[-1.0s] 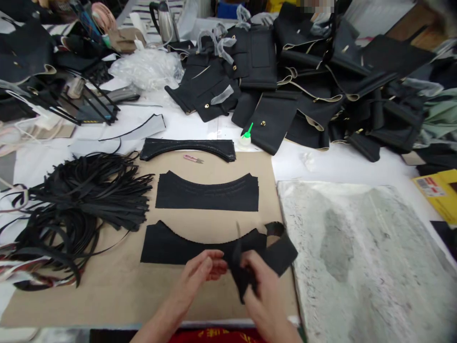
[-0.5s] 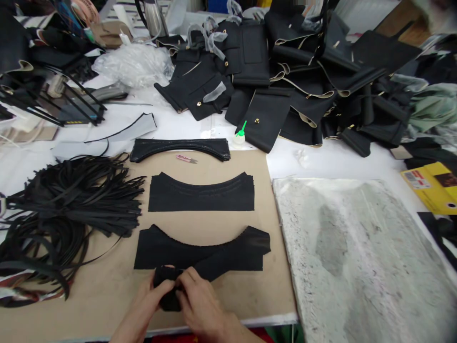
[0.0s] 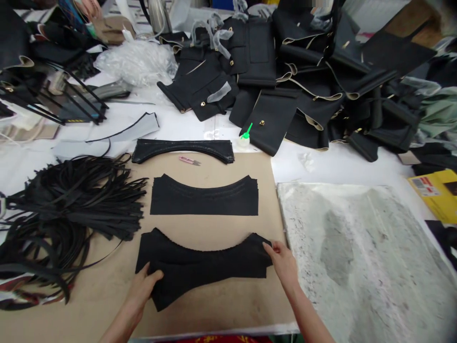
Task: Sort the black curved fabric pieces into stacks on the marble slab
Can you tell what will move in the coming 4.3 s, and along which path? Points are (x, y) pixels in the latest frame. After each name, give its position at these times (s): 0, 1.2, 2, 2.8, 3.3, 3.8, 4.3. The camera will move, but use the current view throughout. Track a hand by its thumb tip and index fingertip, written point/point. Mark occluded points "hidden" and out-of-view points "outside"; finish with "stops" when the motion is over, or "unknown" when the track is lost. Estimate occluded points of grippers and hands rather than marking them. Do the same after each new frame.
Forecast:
black curved fabric piece: (207, 265) (209, 204) (212, 208) (207, 208) (208, 212) stops
left hand: (160, 270)/(159, 263) (162, 194)/(155, 195) (155, 199)/(150, 191) (187, 209)/(188, 201) (191, 213)/(194, 205) (137, 240)/(138, 236) (116, 261)/(119, 260)
right hand: (265, 243)/(273, 252) (251, 198)/(255, 199) unknown

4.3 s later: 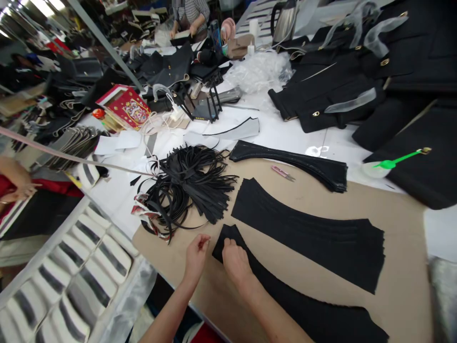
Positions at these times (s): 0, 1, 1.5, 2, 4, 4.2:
black curved fabric piece: (286, 301) (259, 270) (301, 297) outside (286, 285) (301, 266)
left hand: (209, 240)/(210, 240) (223, 249)/(226, 243) (246, 270)/(250, 260) (327, 326)/(321, 319) (245, 247)/(238, 244) (252, 221)/(247, 218)
right hand: (231, 248)/(226, 247) (263, 262)/(262, 267) unknown

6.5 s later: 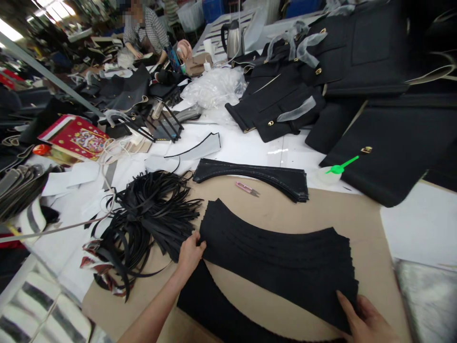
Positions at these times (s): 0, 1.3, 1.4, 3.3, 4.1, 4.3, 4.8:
stack of black curved fabric pieces: (273, 257) (275, 263) (271, 262) outside outside outside outside
left hand: (203, 242)/(201, 243) (210, 228)/(208, 224) (209, 228)/(206, 224) (374, 318)/(364, 301) unknown

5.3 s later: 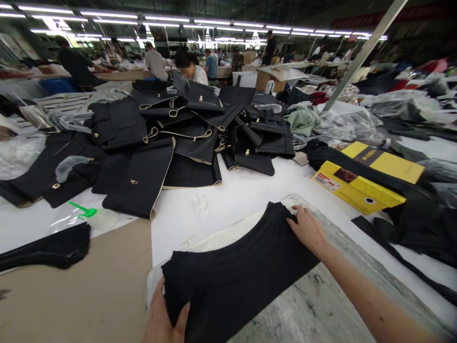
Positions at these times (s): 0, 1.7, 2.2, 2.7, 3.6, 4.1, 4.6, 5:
stack of black curved fabric pieces: (243, 274) (250, 272) (229, 274) stops
left hand: (179, 294)/(164, 278) (185, 332)/(192, 307) unknown

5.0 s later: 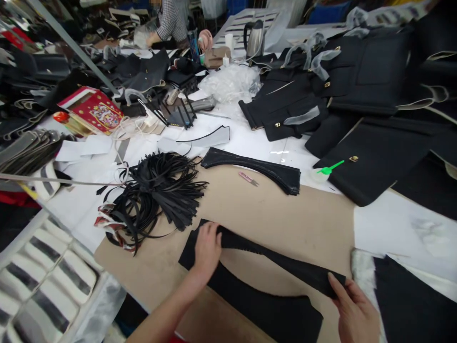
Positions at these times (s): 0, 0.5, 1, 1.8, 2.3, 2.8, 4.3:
black curved fabric piece: (270, 255) (272, 250) (267, 233) (268, 233) (263, 236) stops
black curved fabric piece: (248, 301) (248, 301) (248, 301) (248, 301) (248, 301) (248, 301) outside
left hand: (220, 235)/(223, 227) (215, 224)/(217, 221) (207, 218)/(213, 216) (224, 222)/(227, 210) (180, 245)/(180, 245) (175, 247)/(177, 247) (241, 300)/(242, 286)
right hand: (327, 278)/(329, 277) (339, 277)/(339, 271) (328, 263)/(324, 261) (332, 269)/(330, 262) (198, 265)/(196, 261) (194, 254)/(190, 255) outside

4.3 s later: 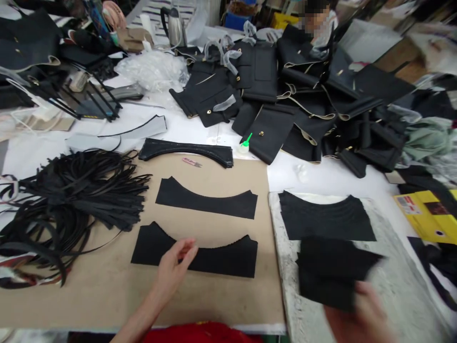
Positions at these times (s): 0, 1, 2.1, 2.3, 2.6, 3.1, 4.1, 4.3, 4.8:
black curved fabric piece: (334, 270) (199, 244) (213, 207) stops
left hand: (192, 250)/(194, 243) (158, 224)/(156, 222) (165, 194)/(161, 199) (166, 193)/(162, 198) (164, 195)/(162, 198) (162, 195)/(161, 198) (188, 200)/(186, 192) (188, 200)/(186, 193) (135, 213)/(137, 212)
right hand: (270, 265)/(266, 268) (258, 241)/(261, 243) (252, 203)/(259, 201) (254, 203)/(260, 199) (253, 202)/(261, 199) (251, 204)/(253, 205) (253, 201)/(254, 201) (250, 203)/(250, 201) (169, 241)/(164, 241)

